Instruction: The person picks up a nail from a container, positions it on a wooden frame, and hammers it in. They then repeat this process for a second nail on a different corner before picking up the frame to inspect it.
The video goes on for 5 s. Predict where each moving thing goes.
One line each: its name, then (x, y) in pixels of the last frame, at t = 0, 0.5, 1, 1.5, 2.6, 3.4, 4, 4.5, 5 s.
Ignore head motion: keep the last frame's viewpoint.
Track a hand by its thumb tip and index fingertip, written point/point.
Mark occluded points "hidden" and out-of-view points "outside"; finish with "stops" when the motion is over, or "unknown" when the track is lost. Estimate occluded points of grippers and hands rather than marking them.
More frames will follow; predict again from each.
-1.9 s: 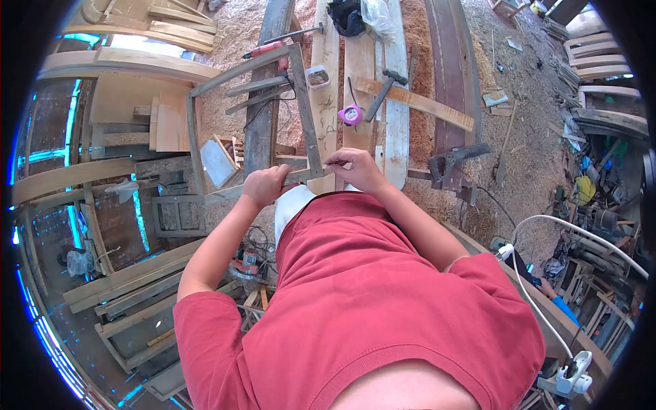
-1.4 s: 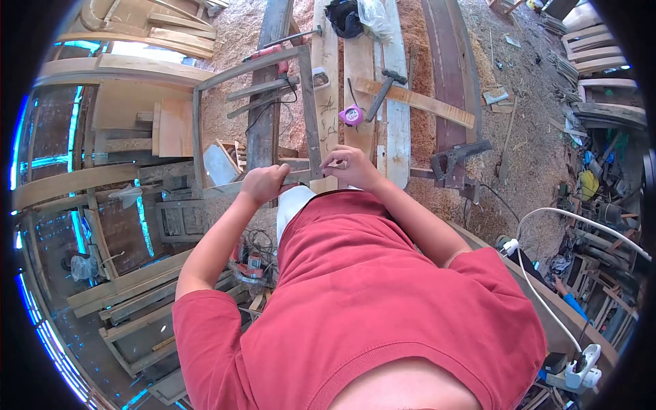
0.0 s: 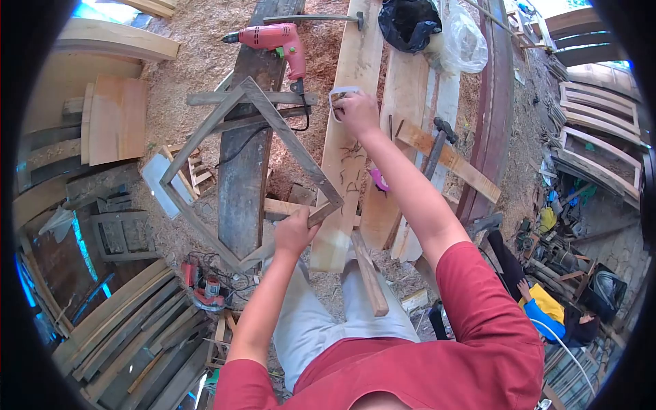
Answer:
rectangular gray wooden frame: (249, 174) (249, 171) (250, 170) (250, 169) (250, 213) (307, 307) (340, 295) (339, 294) (353, 294)
small metal nail: hidden hidden hidden hidden (404, 204) (439, 325) (406, 334) (396, 330) (398, 333)
left hand: (319, 222)/(306, 218) (322, 217)/(307, 215) (322, 217)/(308, 215) (324, 219)/(311, 214) (325, 247)/(310, 240) (361, 349)/(344, 325) (369, 338)/(355, 312) (370, 333)/(353, 308) (369, 327)/(360, 303)
right hand: (340, 109)/(338, 110) (343, 106)/(342, 106) (356, 102)/(357, 98) (347, 97)/(347, 99) (407, 209)/(407, 205) (438, 328)/(440, 325) (406, 337)/(409, 332) (399, 331)/(398, 331) (401, 334)/(399, 335)

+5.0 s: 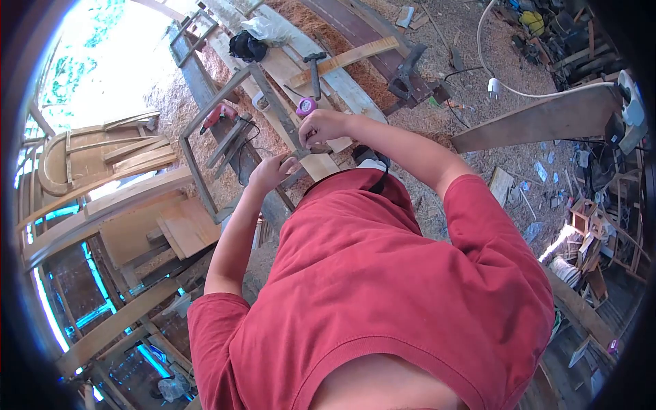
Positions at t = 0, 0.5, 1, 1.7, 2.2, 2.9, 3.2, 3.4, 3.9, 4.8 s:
rectangular gray wooden frame: (242, 140) (245, 138) (245, 141) (245, 146) (247, 147) (243, 146) (239, 150) (238, 151) (237, 152) (232, 154)
right hand: (311, 147)/(306, 148) (316, 142)/(311, 143) (312, 143)/(308, 141) (313, 146)/(311, 145) (314, 148)/(311, 142) (312, 145)/(310, 139) (307, 151)/(304, 146) (304, 152)/(302, 148) (302, 153)/(300, 149) (302, 158)/(296, 150)

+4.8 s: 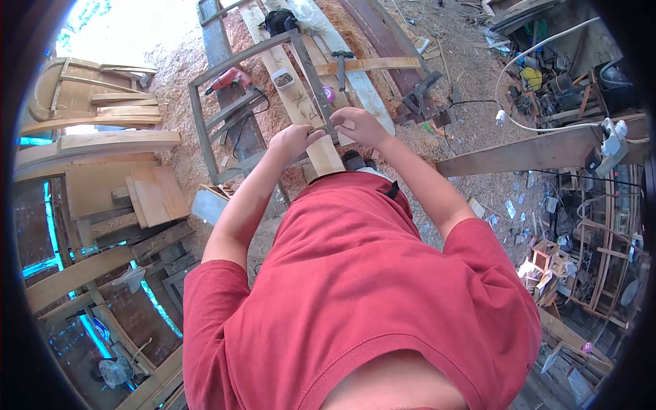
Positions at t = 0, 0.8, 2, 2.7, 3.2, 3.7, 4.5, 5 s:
rectangular gray wooden frame: (261, 108) (259, 106) (260, 99) (256, 95) (259, 94) (261, 97) stops
dark ball-peen hammer: (341, 69) (341, 69) (341, 69) (342, 63) (366, 49) (394, 89) (340, 102) (338, 104)
right hand: (338, 128)/(335, 120) (334, 135)/(330, 122) (347, 117)/(343, 113) (335, 79)/(342, 85) (363, 75)/(366, 81) (387, 109)/(387, 120) (339, 137)/(338, 122) (335, 135)/(337, 121)

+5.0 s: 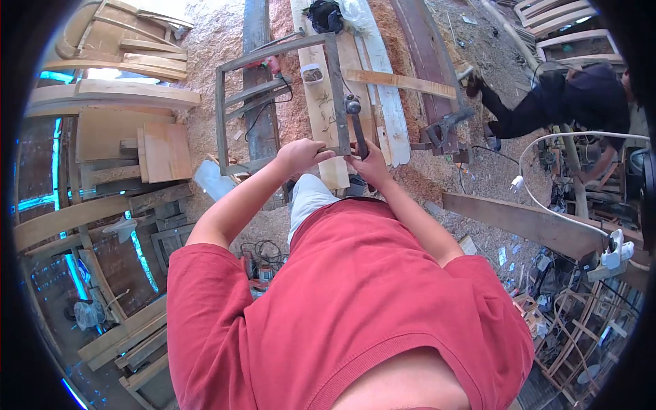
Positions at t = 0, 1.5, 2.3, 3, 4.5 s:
rectangular gray wooden frame: (281, 105) (279, 110) (279, 108) (277, 110) (276, 118)
dark ball-peen hammer: (357, 125) (353, 130) (374, 142) (363, 161) (361, 166)
right hand: (345, 157)/(351, 143) (343, 158)/(353, 151) (368, 165)/(372, 167) (374, 184)/(378, 179) (373, 185)/(376, 187)

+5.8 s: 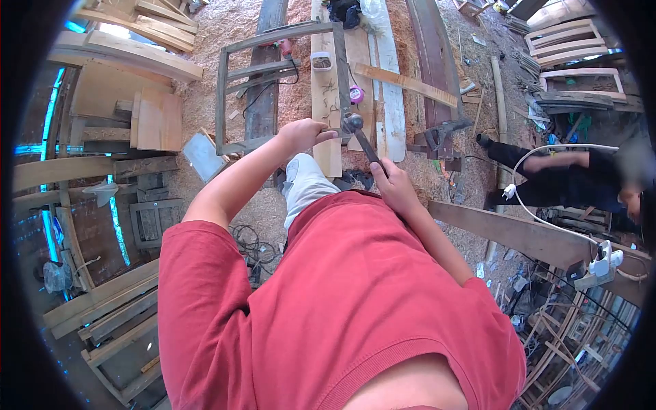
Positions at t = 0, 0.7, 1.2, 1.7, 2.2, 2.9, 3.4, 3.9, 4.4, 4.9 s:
dark ball-peen hammer: (364, 142) (366, 139) (361, 143) (368, 138) (365, 136) (381, 134) (360, 141) stops
right hand: (374, 164)/(377, 170) (377, 162)/(379, 169) (373, 162)/(376, 166) (379, 160)/(382, 168) (377, 160)/(379, 168) (388, 159)/(385, 166) (373, 162)/(376, 169) stops

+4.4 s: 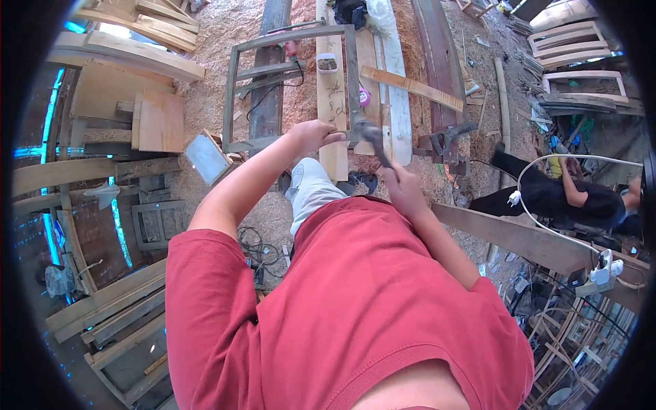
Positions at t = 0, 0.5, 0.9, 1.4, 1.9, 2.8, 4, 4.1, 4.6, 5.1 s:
rectangular gray wooden frame: (293, 89) (292, 88) (292, 88) (293, 86) (300, 81) (301, 74) (255, 100) (252, 100) (252, 101) (258, 90)
dark ball-peen hammer: (376, 147) (373, 148) (371, 148) (375, 142) (390, 117) (380, 109) stops
left hand: (344, 137)/(335, 134) (344, 136)/(335, 134) (342, 135)/(333, 134) (343, 134)/(333, 133) (340, 130)/(330, 130) (337, 126)/(327, 126) (280, 143)/(299, 156) (280, 144)/(301, 152) (279, 141)/(296, 153) (292, 135)/(304, 152)
right hand: (389, 168)/(387, 168) (384, 167)/(387, 172) (382, 168)/(385, 175) (387, 162)/(382, 176) (389, 131)/(393, 136) (347, 138)/(347, 129) (311, 149)/(312, 129) (311, 150)/(311, 130) (296, 157)/(309, 135) (305, 142)/(323, 128)

